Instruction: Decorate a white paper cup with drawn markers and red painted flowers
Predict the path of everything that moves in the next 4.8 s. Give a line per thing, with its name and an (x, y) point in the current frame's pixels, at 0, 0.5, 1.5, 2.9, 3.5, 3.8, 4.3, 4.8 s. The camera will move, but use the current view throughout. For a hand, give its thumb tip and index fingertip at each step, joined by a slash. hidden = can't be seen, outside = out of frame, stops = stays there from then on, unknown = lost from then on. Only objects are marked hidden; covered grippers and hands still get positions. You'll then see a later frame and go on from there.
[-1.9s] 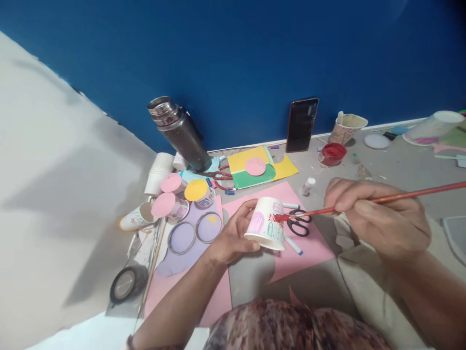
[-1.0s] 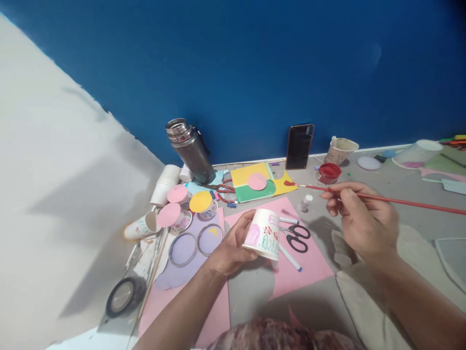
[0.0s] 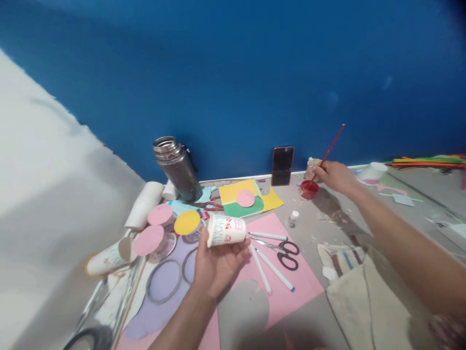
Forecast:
decorated white paper cup: (226, 229) (228, 228) (223, 228) (226, 227) (223, 227) (224, 228) (235, 231) (246, 240)
long red paintbrush: (325, 157) (312, 151) stops
small clear bottle with white cap: (293, 219) (292, 219) (262, 214) stops
white marker with green end: (268, 236) (268, 236) (268, 236) (268, 236) (268, 236) (266, 235) (271, 213) (266, 214)
left hand: (211, 222)/(233, 225) (215, 226)/(238, 228) (216, 233)/(221, 215) (211, 226)/(230, 219) (226, 236)/(226, 217) (231, 241)/(228, 218) (248, 249)/(226, 216) (259, 260)/(235, 224)
right hand: (311, 168)/(315, 167) (300, 210)/(301, 213) (270, 215)/(268, 214) (265, 217)/(266, 211) (271, 236)/(277, 237) (270, 237)/(275, 239) (269, 223)/(264, 221) (268, 264)/(252, 215)

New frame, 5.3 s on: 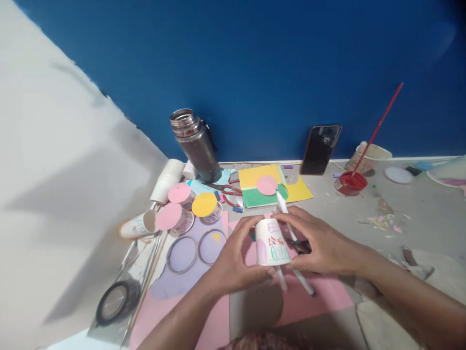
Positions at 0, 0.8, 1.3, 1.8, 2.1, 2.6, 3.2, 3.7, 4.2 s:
decorated white paper cup: (272, 242) (264, 233) (269, 239) (269, 241) (270, 241) (270, 240) (270, 240) (269, 242) (269, 244)
white marker with green end: (286, 215) (318, 220) (310, 231) (308, 231) (309, 230) (313, 231) (312, 233) (310, 235) (310, 236)
left hand: (278, 274)/(265, 218) (271, 256)/(259, 215) (271, 262)/(263, 220) (272, 264)/(264, 223) (272, 266)/(263, 222) (273, 267)/(262, 222) (275, 267)/(263, 222) (276, 268)/(264, 223) (276, 273)/(267, 224)
right hand: (286, 264)/(267, 219) (309, 219)/(303, 221) (298, 230)/(295, 236) (296, 230)/(293, 237) (298, 230)/(296, 238) (300, 230)/(297, 237) (299, 233)/(296, 239) stops

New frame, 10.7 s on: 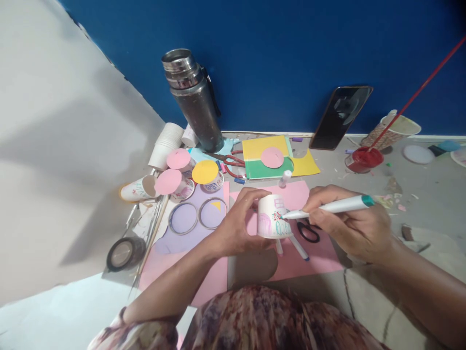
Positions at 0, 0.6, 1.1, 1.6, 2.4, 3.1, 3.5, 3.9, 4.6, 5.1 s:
white marker with green end: (328, 208) (327, 209) (344, 197) (333, 203) (336, 202) (341, 202) (341, 203) (340, 206) (334, 206) (340, 203)
right hand: (306, 209)/(302, 217) (308, 210)/(304, 218) (325, 196)/(315, 203) (316, 205)/(310, 212) (318, 203)/(314, 213) (320, 203)/(315, 214) (320, 204)/(314, 214) (319, 208)/(312, 215) (314, 207)/(307, 217) (318, 204)/(313, 215)

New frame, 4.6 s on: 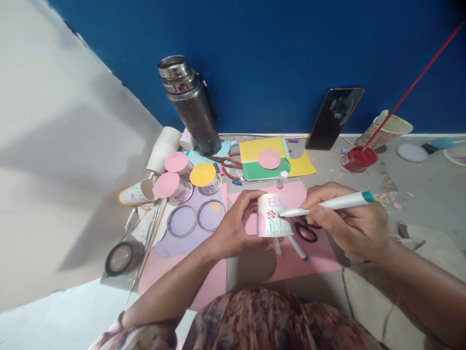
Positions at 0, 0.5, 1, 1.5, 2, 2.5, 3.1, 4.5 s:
white marker with green end: (327, 205) (332, 203) (332, 203) (330, 204) (343, 198) (342, 201) (339, 201) (343, 196)
right hand: (307, 207)/(302, 217) (311, 204)/(307, 215) (310, 203)/(308, 215) (310, 204)/(307, 217) (322, 197)/(316, 206) (320, 201)/(316, 211) (318, 200)/(314, 210) (324, 194)/(317, 204)

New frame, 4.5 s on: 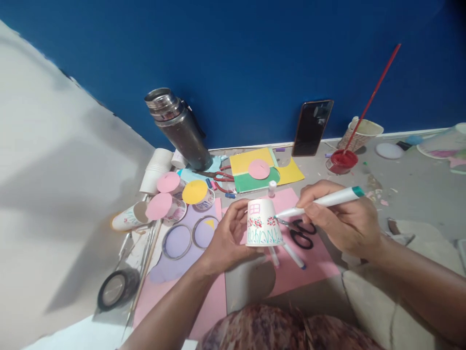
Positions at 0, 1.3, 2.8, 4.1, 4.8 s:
white marker with green end: (320, 204) (321, 207) (318, 210) (323, 209) (280, 199)
right hand: (304, 204)/(300, 213) (302, 208)/(300, 217) (298, 212)/(297, 223) (305, 209)/(301, 218) (271, 246)/(265, 196)

